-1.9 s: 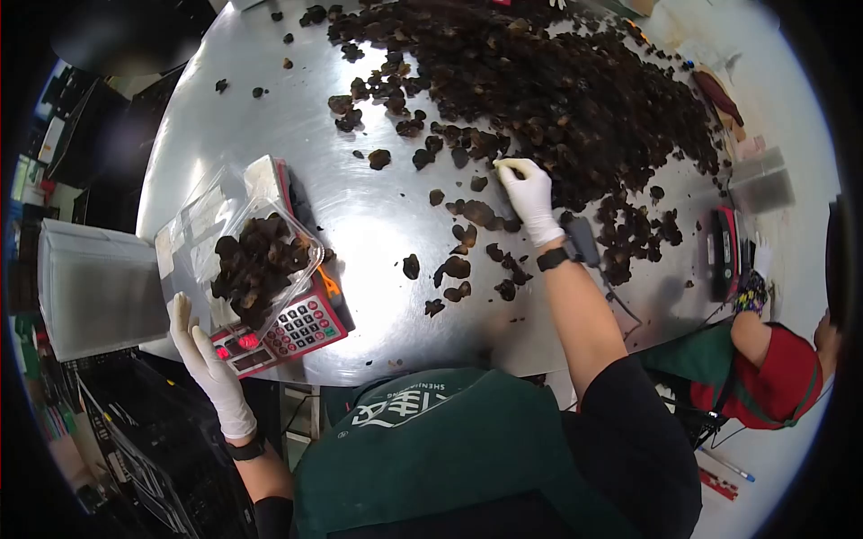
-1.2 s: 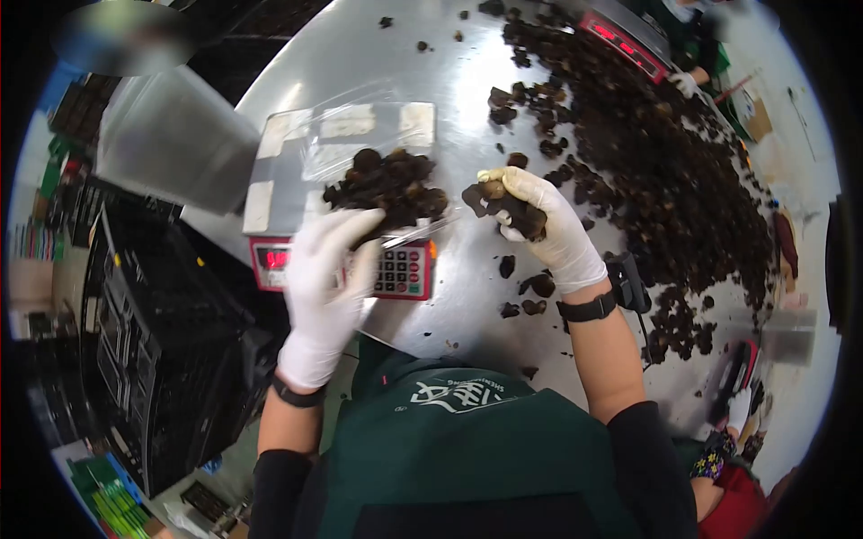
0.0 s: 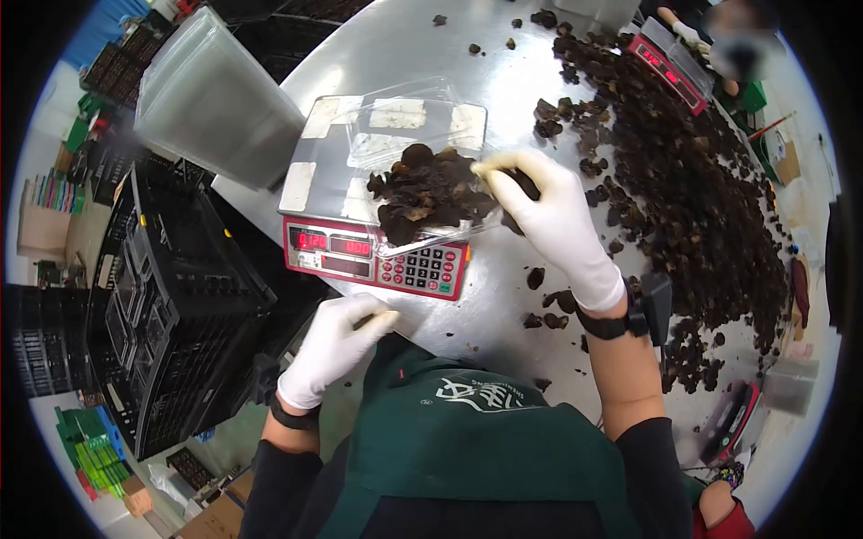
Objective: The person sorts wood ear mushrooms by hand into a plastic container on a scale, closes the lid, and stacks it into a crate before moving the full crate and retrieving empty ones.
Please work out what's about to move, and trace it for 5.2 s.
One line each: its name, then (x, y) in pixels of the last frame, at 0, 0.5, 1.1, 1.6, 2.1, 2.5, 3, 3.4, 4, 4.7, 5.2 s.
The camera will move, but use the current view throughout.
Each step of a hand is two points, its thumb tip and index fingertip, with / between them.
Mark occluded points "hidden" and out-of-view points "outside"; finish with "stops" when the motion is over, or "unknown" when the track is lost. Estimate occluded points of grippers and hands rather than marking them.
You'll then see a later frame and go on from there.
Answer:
clear plastic clamshell container: (426, 178) (426, 178) (426, 178) (427, 178) (414, 179) (412, 173) (433, 167) (435, 188) (432, 192) (426, 208) (324, 281)
handful of wood ear mushrooms: (515, 195) (468, 155) hidden hidden hidden hidden hidden hidden hidden hidden hidden
dark wood ear mushroom: hidden hidden hidden (550, 233) (550, 233) (553, 224) (494, 173) hidden hidden hidden hidden
left hand: (389, 323)/(390, 321) (296, 275)/(302, 266) (335, 134)/(343, 132) (327, 110)/(318, 109) (359, 114)/(343, 94) (348, 115)/(338, 98) (348, 94)/(350, 71) (382, 249)/(401, 224) (383, 243)/(358, 194) (317, 150)/(304, 113) (293, 303)/(280, 281)
right hand: (493, 178)/(486, 168) (444, 149)/(445, 137) (496, 110)/(446, 124) (609, 219)/(599, 208) (582, 258)/(590, 232) (555, 236)/(553, 219) (495, 196)/(500, 152) (532, 203)/(533, 173) (506, 209)/(500, 198) (530, 305)/(514, 291) (405, 316)/(405, 303)

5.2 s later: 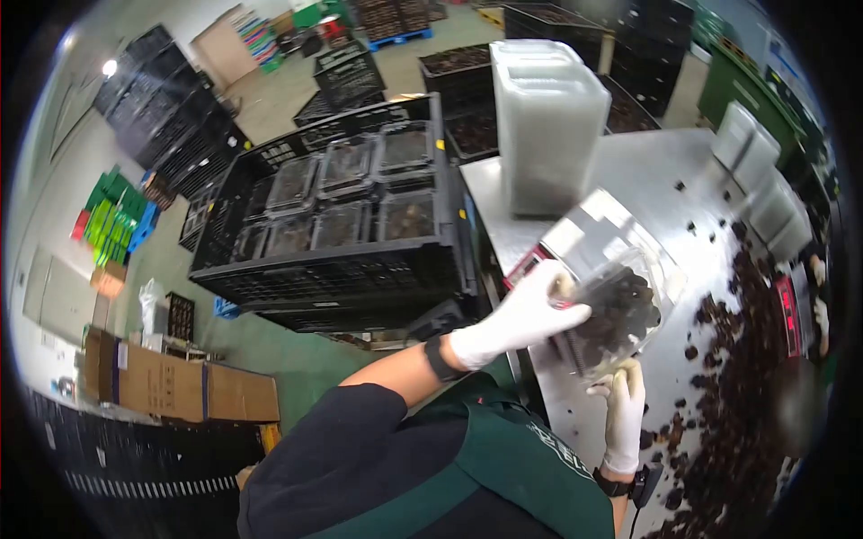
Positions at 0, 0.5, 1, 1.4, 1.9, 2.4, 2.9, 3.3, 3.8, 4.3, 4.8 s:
clear plastic clamshell container: (607, 315) (240, 165) hidden hidden hidden hidden hidden hidden hidden hidden hidden
clear plastic clamshell container: hidden hidden hidden hidden (648, 178) (635, 265) stops
wood ear mushroom scraps: hidden hidden hidden (652, 443) (652, 443) (652, 443) (673, 436) (665, 472) (640, 507) outside hidden
handful of wood ear mushrooms: hidden hidden hidden hidden hidden (656, 439) (658, 510) (660, 519) outside outside outside
left hand: (583, 314)/(571, 293) (208, 174)/(211, 170) (494, 66)/(503, 52) (544, 72)/(543, 69) (629, 258)/(638, 252) (628, 413)/(648, 415) (654, 441)/(684, 417) (646, 468)/(669, 461) (619, 506)/(648, 506) outside outside
right hand: (617, 369)/(611, 363) (603, 344)/(595, 336) (596, 368)/(591, 356) (592, 484)/(597, 481) (655, 456)/(687, 445) (645, 442)/(657, 436) (655, 511)/(658, 503) (670, 528)/(664, 518) outside outside outside

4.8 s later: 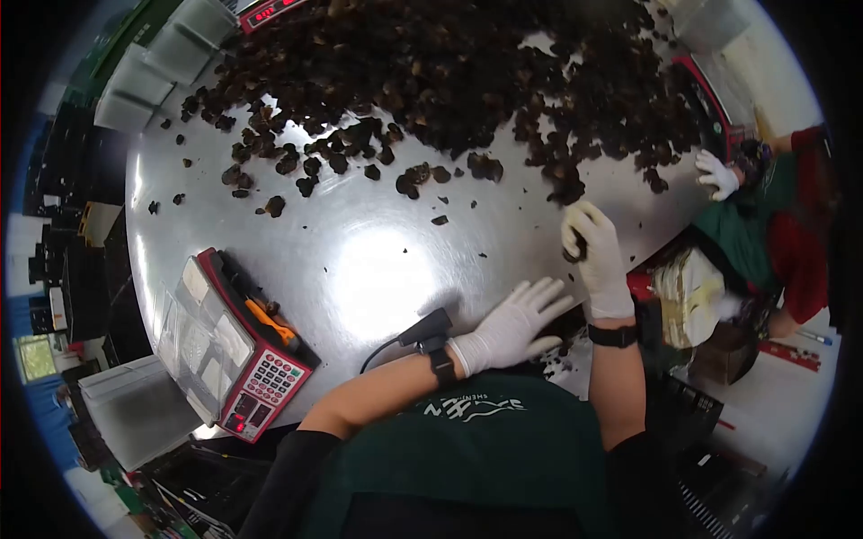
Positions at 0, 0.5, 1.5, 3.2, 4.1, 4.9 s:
handful of wood ear mushrooms: (576, 247) hidden hidden (493, 199) (386, 201) (284, 324)
left hand: (554, 343)/(566, 298) (387, 298)/(379, 268) (380, 305)/(373, 276) unknown
right hand: (568, 212)/(569, 222) (402, 110)/(399, 73) (391, 233)/(373, 193) (468, 205)/(462, 190) (339, 190)/(336, 200) (234, 340)/(249, 353)

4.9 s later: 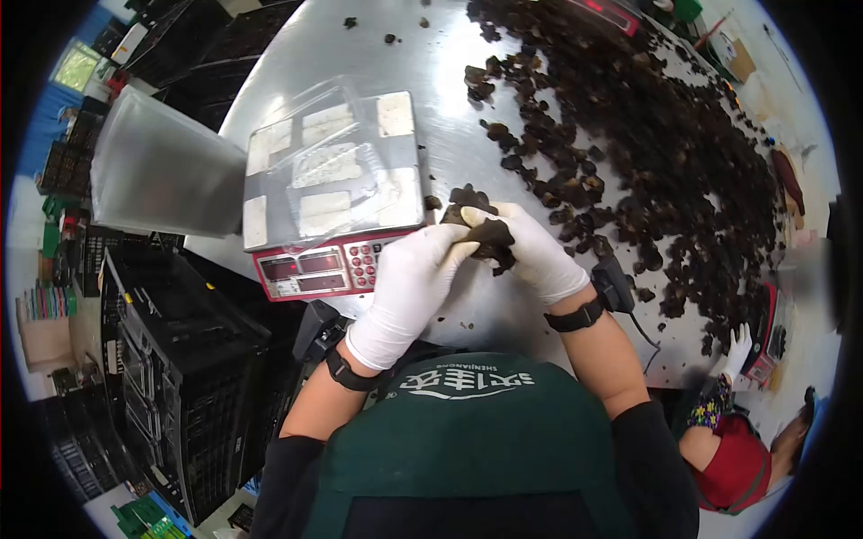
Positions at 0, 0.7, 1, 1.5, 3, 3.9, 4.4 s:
handful of wood ear mushrooms: (481, 232) (322, 190) (331, 180) (331, 180) (331, 180) (331, 180) hidden
handful of wood ear mushrooms: hidden hidden hidden hidden (565, 181) (453, 124) (343, 145)
left hand: (469, 247)/(468, 231) (279, 212)/(296, 211) (318, 216)/(329, 210) (464, 246)/(476, 247) (493, 300)/(496, 297) (286, 242)/(291, 229) (298, 189)/(292, 162)
right hand: (469, 207)/(455, 229) (311, 177)/(293, 154) (337, 209)/(325, 191) (489, 248)/(477, 234) (553, 185)/(569, 152) (445, 126)/(435, 113) (352, 198)/(351, 160)

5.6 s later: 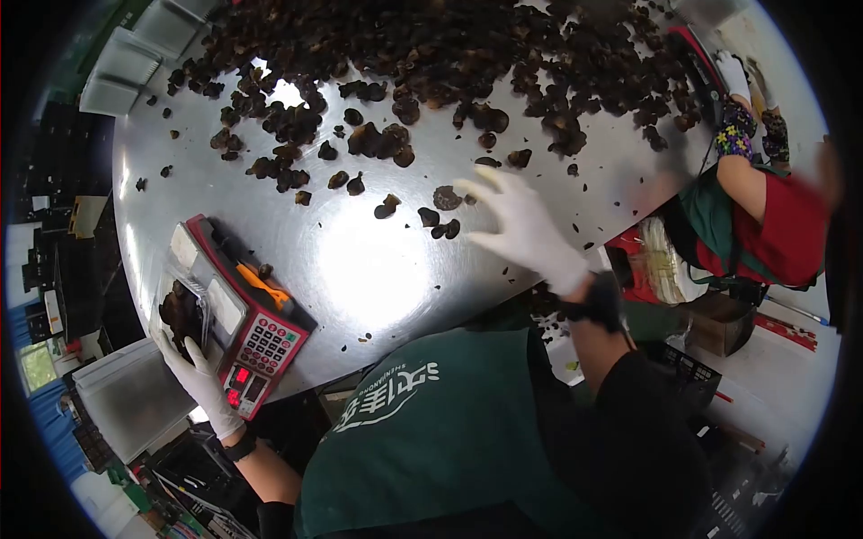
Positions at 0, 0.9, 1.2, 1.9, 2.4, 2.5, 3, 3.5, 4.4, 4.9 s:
clear plastic clamshell container: (182, 310) (182, 310) (182, 310) (182, 310) (182, 310) (182, 310) (182, 310) (193, 307) (197, 313) (206, 310)
handful of wood ear mushrooms: hidden (454, 96) (368, 139) (298, 168) (175, 347) (168, 343) hidden hidden hidden hidden
dark wood ear mushroom: hidden hidden hidden hidden hidden hidden hidden hidden (187, 222) (143, 325)
left hand: (184, 338)/(160, 329) (197, 362)/(167, 355) (200, 374)/(170, 368) (195, 433)/(166, 435) (185, 368)/(153, 357) (195, 360)/(164, 348) (144, 391)/(125, 383) (148, 327)/(133, 324) (154, 347)/(145, 343) (159, 333)/(141, 331)
right hand: (476, 228)/(469, 186) (448, 108)/(444, 91) (380, 151)/(369, 123) (296, 165)/(281, 161) (177, 344)/(157, 338) (169, 348)/(150, 335) (149, 305)/(147, 302) (271, 225)/(265, 221) (186, 229)/(179, 220) (146, 338)/(130, 329)

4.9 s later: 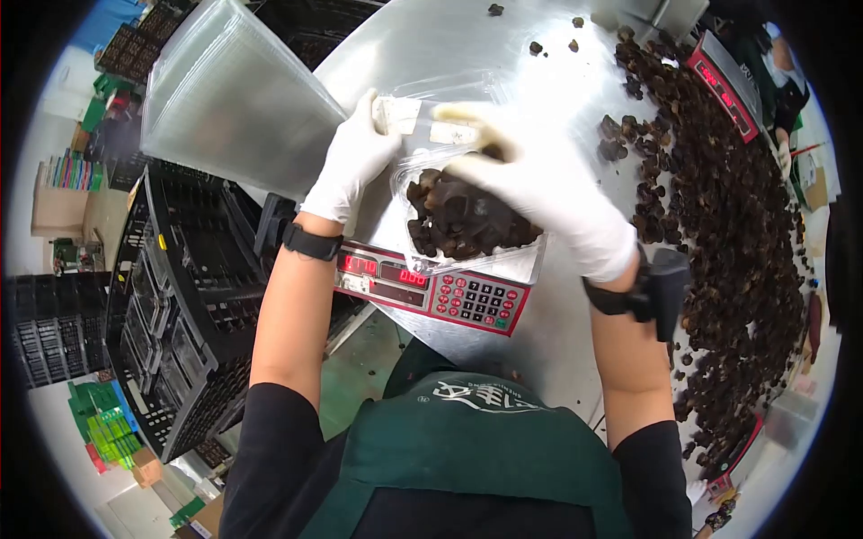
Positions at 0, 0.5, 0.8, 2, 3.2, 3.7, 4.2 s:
clear plastic clamshell container: (465, 195) (474, 215) (474, 203) (474, 203) (475, 215) (487, 213) (321, 338)
left hand: (391, 126)/(369, 89) (376, 242)/(399, 182) (379, 178)/(373, 137) (481, 358)/(492, 345) (375, 222)/(406, 187) (421, 274)/(413, 202) (266, 428)/(226, 355)
right hand: (466, 163)/(457, 117) (586, 240)/(588, 218) (494, 210)/(492, 190) (506, 343)/(480, 343) (583, 227)/(567, 232) (559, 235)/(552, 253) (443, 381)/(444, 383)

